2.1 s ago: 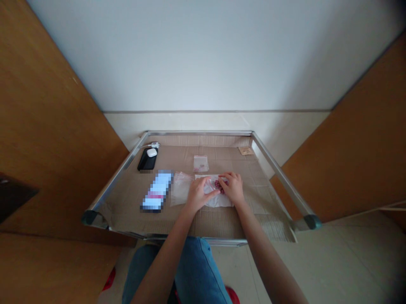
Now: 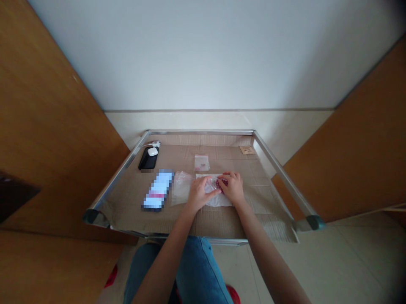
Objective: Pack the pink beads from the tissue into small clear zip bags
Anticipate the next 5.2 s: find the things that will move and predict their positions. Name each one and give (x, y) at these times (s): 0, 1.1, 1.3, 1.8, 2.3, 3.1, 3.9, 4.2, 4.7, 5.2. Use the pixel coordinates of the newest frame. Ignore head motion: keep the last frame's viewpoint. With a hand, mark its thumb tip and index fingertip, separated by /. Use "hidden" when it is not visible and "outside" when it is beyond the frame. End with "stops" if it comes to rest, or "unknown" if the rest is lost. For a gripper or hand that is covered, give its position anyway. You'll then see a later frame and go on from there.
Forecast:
left hand: (219, 191)/(212, 178) (219, 191)/(212, 179) (219, 191)/(212, 179) (220, 192)/(213, 178) (219, 191)/(211, 179) (219, 191)/(212, 179) (216, 190)/(209, 172) (210, 182)/(206, 172) (205, 179)/(205, 176) (208, 181)/(206, 177)
right hand: (220, 180)/(218, 178) (215, 182)/(215, 183) (218, 180)/(218, 179) (222, 186)/(220, 176) (222, 180)/(223, 179) (222, 179)/(223, 179) (213, 187)/(214, 191) (220, 179)/(219, 175) (218, 181)/(217, 175) (217, 182)/(218, 174)

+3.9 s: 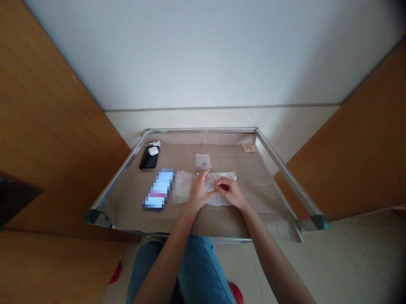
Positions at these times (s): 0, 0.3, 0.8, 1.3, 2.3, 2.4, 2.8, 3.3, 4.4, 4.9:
small clear zip bag: (210, 184) (213, 189) (213, 190) (214, 191) (215, 196) (215, 196) (215, 196) (213, 189) (218, 163) (218, 163)
left hand: (218, 189)/(210, 171) (212, 181)/(207, 170) (207, 178)/(206, 175) (209, 180)/(207, 176) (213, 183)/(212, 182) (213, 184)/(212, 182) (213, 186)/(214, 184) (209, 180)/(209, 176) (205, 176)/(205, 174) (180, 175)/(177, 171)
right hand: (214, 186)/(216, 190) (221, 178)/(220, 174) (220, 180)/(219, 173) (219, 181)/(219, 173) (215, 184)/(214, 177) (216, 183)/(214, 177) (215, 184)/(213, 180) (220, 180)/(220, 174) (225, 160)/(230, 154) (227, 170)/(227, 169)

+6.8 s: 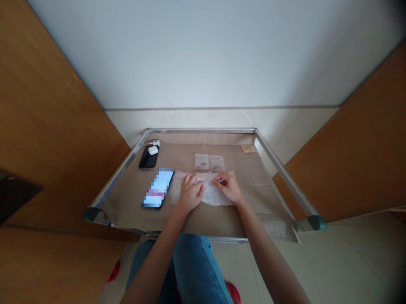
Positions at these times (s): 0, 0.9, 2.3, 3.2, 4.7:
left hand: (202, 186)/(206, 184) (212, 194)/(207, 175) (211, 191)/(208, 177) stops
right hand: (213, 180)/(214, 182) (211, 184)/(208, 185) (218, 177)/(218, 177) (223, 177)/(223, 177) (219, 186)/(221, 185)

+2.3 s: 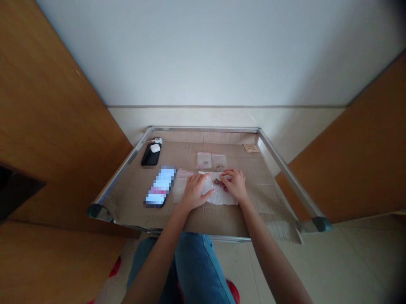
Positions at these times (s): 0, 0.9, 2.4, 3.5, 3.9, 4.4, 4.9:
right hand: (221, 176)/(221, 176) (226, 176)/(225, 176) (222, 185)/(224, 184) (217, 178)/(216, 178) (220, 180)/(220, 180) (218, 178)/(218, 178) (213, 183)/(212, 182)

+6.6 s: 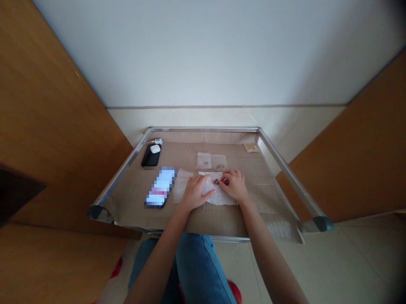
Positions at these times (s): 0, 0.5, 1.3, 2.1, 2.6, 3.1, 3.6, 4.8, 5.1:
left hand: (214, 191)/(211, 176) (215, 191)/(211, 177) (215, 191)/(211, 177) (215, 191)/(211, 176) (214, 191)/(211, 176) (214, 190)/(211, 176) (214, 190)/(211, 177) (211, 187)/(202, 168) (201, 178)/(201, 175)
right hand: (220, 182)/(222, 182) (215, 180)/(216, 181) (221, 185)/(221, 184) (215, 182)/(215, 182) (216, 182)/(216, 180) (216, 184)/(216, 183) (215, 183)/(216, 183) (212, 183)/(213, 186) (216, 178)/(216, 179)

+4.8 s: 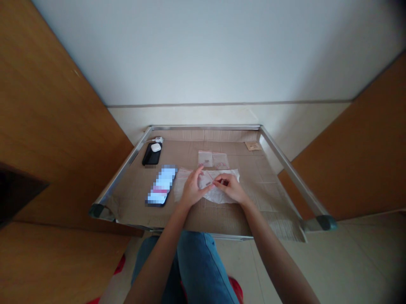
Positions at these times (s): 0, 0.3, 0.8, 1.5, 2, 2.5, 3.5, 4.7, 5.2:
small clear zip bag: (206, 182) (209, 186) (208, 189) (209, 190) (210, 192) (206, 192) (205, 196) (230, 156) (235, 160)
left hand: (212, 185)/(203, 167) (202, 176)/(202, 174) (205, 178)/(203, 182) (205, 177)/(204, 182) (207, 180)/(205, 185) (207, 181)/(207, 185) (210, 184)/(210, 185) (207, 180)/(207, 177) (207, 186)/(207, 184)
right hand: (213, 182)/(214, 185) (217, 176)/(217, 178) (216, 180)/(216, 174) (216, 181)/(214, 177) (214, 181)/(215, 177) (212, 182)/(211, 178) (211, 184)/(211, 182) (230, 157)/(236, 144) (231, 163)/(237, 152)

